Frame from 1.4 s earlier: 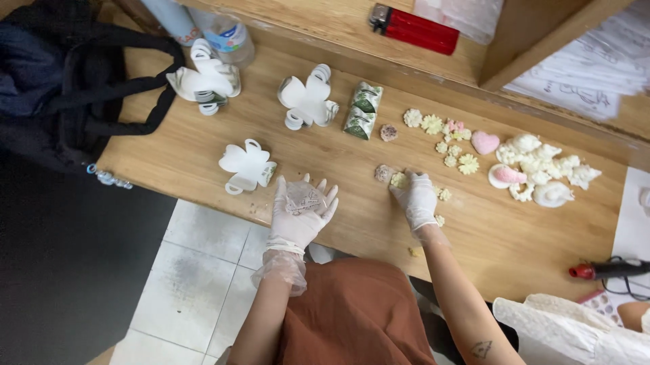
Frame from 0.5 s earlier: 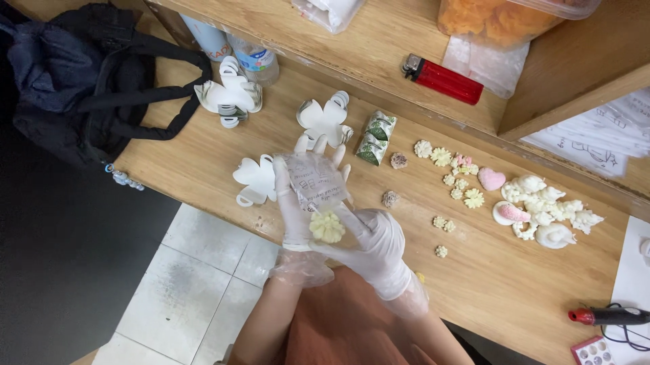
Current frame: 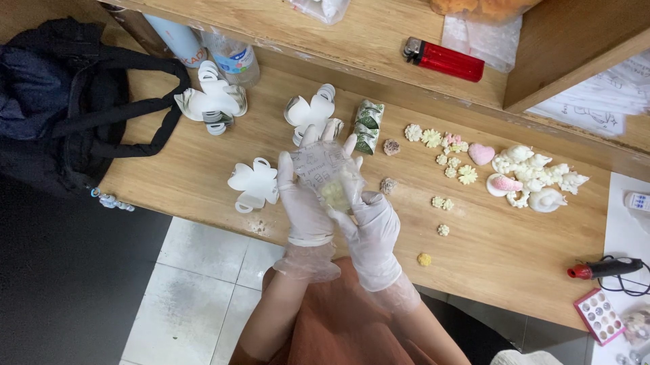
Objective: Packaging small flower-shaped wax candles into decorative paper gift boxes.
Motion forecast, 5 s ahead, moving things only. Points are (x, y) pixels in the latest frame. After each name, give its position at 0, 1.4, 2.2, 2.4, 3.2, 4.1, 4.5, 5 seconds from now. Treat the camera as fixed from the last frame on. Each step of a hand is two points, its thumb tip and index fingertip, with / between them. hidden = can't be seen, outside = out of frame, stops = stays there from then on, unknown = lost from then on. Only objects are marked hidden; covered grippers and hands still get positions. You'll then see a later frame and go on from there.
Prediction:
pale yellow flower candle: (334, 194) (290, 211) hidden hidden hidden hidden hidden hidden
small printed plastic bag: (324, 174) (291, 216) (337, 223) (332, 232) (335, 266) (337, 251) (339, 256) (338, 250)
left hand: (278, 155)/(313, 122) (269, 193)/(297, 166) (307, 227)/(312, 188) (321, 225)/(327, 199) (333, 248)/(339, 217) (336, 236)/(340, 214) (340, 239)/(340, 214) (340, 236)/(344, 222)
right hand: (328, 216)/(345, 180) (341, 219)/(351, 180) (331, 236)/(327, 216) (335, 241)/(331, 222) (342, 219)/(342, 212) (352, 225)/(356, 213) (342, 237)/(345, 225) (341, 228)/(342, 220)

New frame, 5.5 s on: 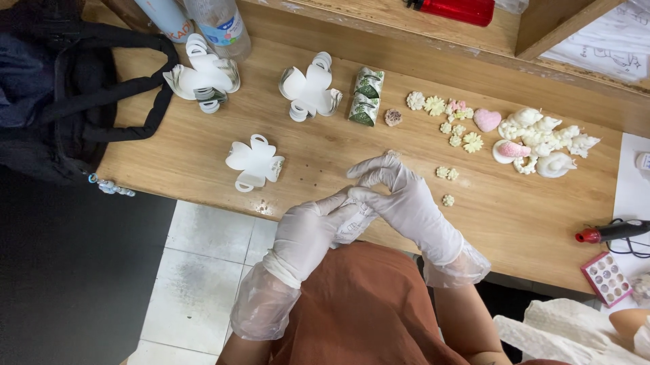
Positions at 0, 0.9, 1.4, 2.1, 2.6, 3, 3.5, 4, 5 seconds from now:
pale yellow flower candle: hidden hidden hidden hidden hidden hidden (360, 204) (359, 213) (288, 204)
small printed plastic bag: (352, 221) (348, 208) (353, 212) (361, 207) (360, 206) (361, 228) (367, 204) (363, 211) (289, 205)
left hand: (354, 209)/(352, 197) (320, 187)/(319, 160) (330, 189)/(334, 162) (334, 202)/(341, 179) (345, 189)/(353, 184) (349, 203)/(368, 199) (342, 215)/(356, 210) (349, 207)/(350, 204) (272, 201)/(273, 187)
right hand: (351, 197)/(351, 181) (374, 187)/(368, 176) (383, 196)/(377, 193) (389, 185)/(389, 194) (401, 180)/(400, 183) (382, 233)/(365, 192) (382, 188)/(379, 185) (372, 182)/(364, 188) (297, 182)/(294, 189)

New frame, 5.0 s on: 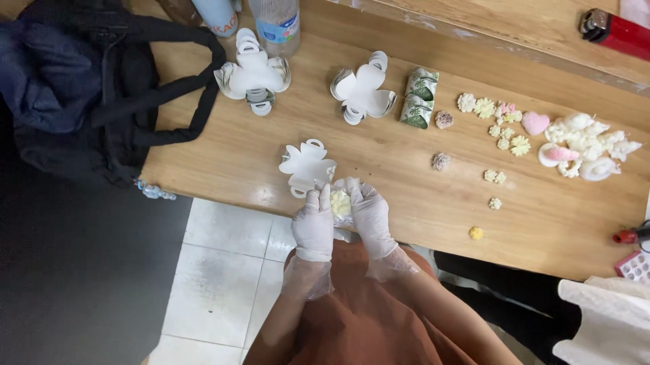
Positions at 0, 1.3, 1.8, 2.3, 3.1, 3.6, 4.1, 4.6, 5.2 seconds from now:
pale yellow flower candle: (340, 203) (314, 173) (322, 162) (328, 172) (331, 176) (332, 172) (334, 172) (334, 169) (330, 165)
small printed plastic bag: (341, 204) (314, 172) (323, 161) (328, 171) (332, 175) (333, 170) (334, 171) (334, 168) (331, 165)
leaf-print paper gift box: (307, 167) (316, 174) (319, 162) (328, 171) (329, 176) (332, 173) (334, 171) (336, 170) (334, 164)
left hand: (323, 199)/(325, 186) (308, 186)/(289, 157) (315, 186)/(292, 154) (313, 191)/(305, 151) (313, 187)/(308, 160) (311, 189)/(309, 158) (322, 186)/(311, 159) (324, 184)/(311, 153) (327, 177)/(319, 147)
right hand: (350, 182)/(345, 187) (315, 173)/(320, 172) (320, 172)/(335, 144) (358, 174)/(356, 168) (348, 177)/(353, 176) (351, 171)/(348, 165) (355, 172)/(355, 164) (352, 168)/(356, 162) (356, 190)/(361, 189)

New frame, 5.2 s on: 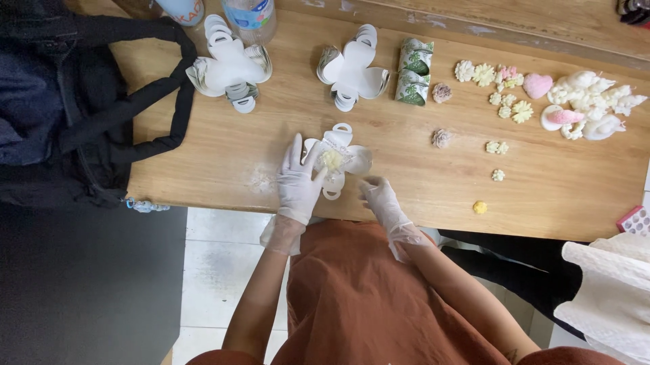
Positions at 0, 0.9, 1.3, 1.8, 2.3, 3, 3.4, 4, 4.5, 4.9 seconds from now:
pale yellow flower candle: (330, 159) (317, 164) (317, 164) (317, 166) (316, 166) (322, 161) (322, 161) hidden hidden hidden
small printed plastic bag: (331, 158) (317, 164) (317, 164) (316, 166) (316, 166) (322, 162) (322, 162) hidden hidden hidden
leaf-print paper gift box: (335, 160) (315, 162) (317, 162) (317, 165) (317, 165) (322, 161) (322, 160) (315, 157) stops
left hand: (328, 171)/(317, 141) (297, 180)/(270, 163) (300, 166)/(290, 162) (296, 160)/(288, 166) (307, 165)/(296, 173) (309, 160)/(294, 159) (311, 160)/(293, 142) (329, 170)/(301, 142) (319, 179)/(329, 163) (320, 180)/(320, 158)
right hand: (359, 181)/(363, 178) (349, 164)/(344, 146) (341, 163)/(336, 155) (335, 170)/(333, 165) (338, 167)/(338, 151) (333, 158)/(353, 152) (334, 157)/(352, 150) (331, 165)/(326, 145) (319, 159)/(319, 147) (323, 158)/(327, 147)

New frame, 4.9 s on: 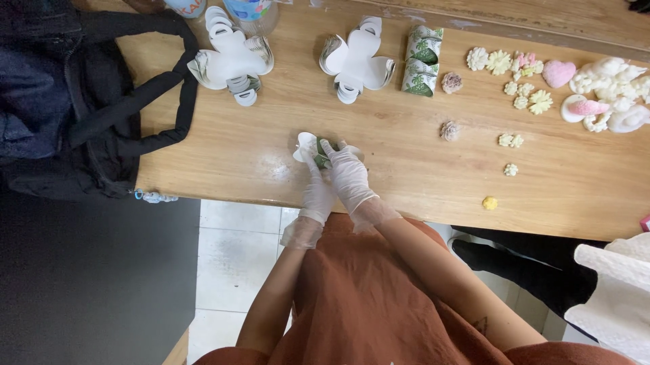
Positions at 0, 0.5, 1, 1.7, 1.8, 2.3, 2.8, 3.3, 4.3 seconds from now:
leaf-print paper gift box: (318, 153) (317, 155) (320, 156) (322, 157) (322, 157) (324, 156) (325, 155) (329, 159) (329, 161)
left hand: (323, 177)/(322, 155) (296, 150)/(280, 139) (307, 154)/(306, 143) (322, 162)/(310, 143) (321, 163)/(309, 143) (321, 162)/(310, 140) (308, 158)/(289, 140) (300, 181)/(292, 174) (316, 169)/(310, 154)
right hand: (325, 154)/(331, 142) (325, 165)/(320, 144) (329, 143)/(324, 142) (335, 166)/(331, 148) (334, 165)/(329, 149) (334, 163)/(329, 148) (342, 151)/(339, 140) (344, 156)/(335, 143) (339, 168)/(343, 149)

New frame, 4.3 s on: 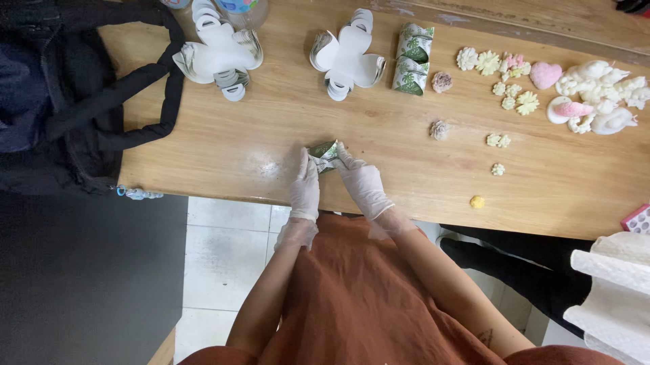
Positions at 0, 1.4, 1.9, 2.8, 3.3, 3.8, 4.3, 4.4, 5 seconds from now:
leaf-print paper gift box: (325, 156) (337, 156) (337, 156) (325, 162) (343, 161) (393, 117) (396, 108) (399, 106) (393, 110)
left hand: (312, 164)/(306, 149) (338, 170)/(318, 144) (336, 162)/(331, 154) (317, 180)/(302, 171) (311, 195)/(300, 185) (308, 199)/(295, 189) (328, 210)/(311, 200) (324, 213)/(308, 204) (305, 210)/(293, 201)
right hand: (336, 163)/(340, 144) (343, 158)/(347, 146) (340, 156)/(345, 147) (330, 166)/(331, 148) (349, 159)/(354, 157) (397, 117)/(397, 110) (393, 109)/(398, 97) (392, 108)/(401, 90) (366, 55)/(375, 32)

